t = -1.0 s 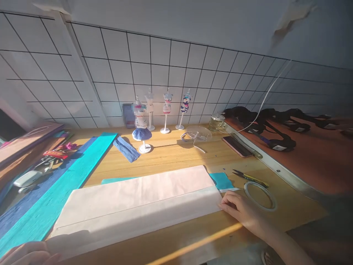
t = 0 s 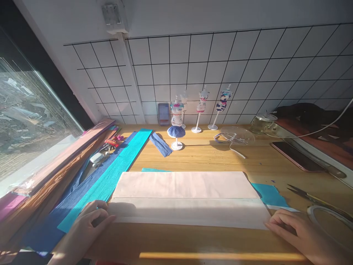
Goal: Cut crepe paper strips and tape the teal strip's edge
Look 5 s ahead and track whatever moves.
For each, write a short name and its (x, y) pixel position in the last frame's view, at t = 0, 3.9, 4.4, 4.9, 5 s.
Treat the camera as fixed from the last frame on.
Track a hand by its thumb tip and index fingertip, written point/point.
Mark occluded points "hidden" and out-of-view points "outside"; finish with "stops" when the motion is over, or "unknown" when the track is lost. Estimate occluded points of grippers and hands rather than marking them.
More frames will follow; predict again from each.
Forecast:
pale pink crepe paper sheet: (185, 196) (179, 193) stops
right hand: (268, 223)/(274, 234) (280, 242)/(257, 222) (288, 243)/(259, 221) (282, 241)/(254, 223) (275, 240)/(251, 223)

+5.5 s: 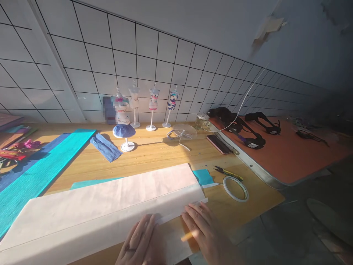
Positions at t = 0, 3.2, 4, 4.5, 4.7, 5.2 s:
pale pink crepe paper sheet: (121, 204) (124, 203) (123, 208) (124, 207) (124, 208) (128, 207)
right hand: (196, 227)/(182, 214) (200, 229)/(200, 203) (161, 255)/(153, 235) outside/(152, 236) outside/(153, 236) outside/(153, 237)

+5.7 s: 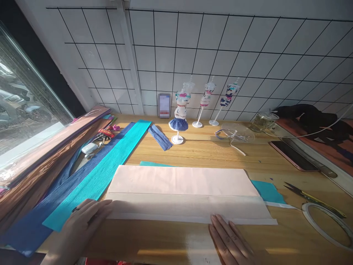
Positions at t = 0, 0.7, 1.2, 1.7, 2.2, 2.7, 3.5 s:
right hand: (210, 262)/(209, 230) (208, 262)/(207, 228) (194, 251)/(195, 216) (187, 253)/(196, 219) (187, 253)/(197, 222) (177, 260)/(184, 220) (168, 252)/(173, 220)

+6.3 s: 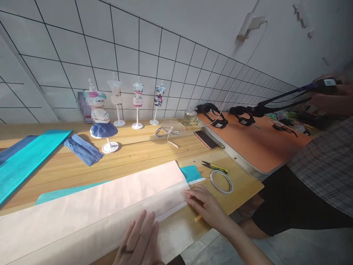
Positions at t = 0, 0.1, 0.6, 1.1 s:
left hand: (158, 262)/(156, 228) (171, 258)/(167, 219) (176, 254)/(172, 213) (176, 257)/(172, 213)
right hand: (190, 200)/(184, 196) (190, 199)/(185, 195) (191, 198)/(185, 191) (180, 237)/(174, 213)

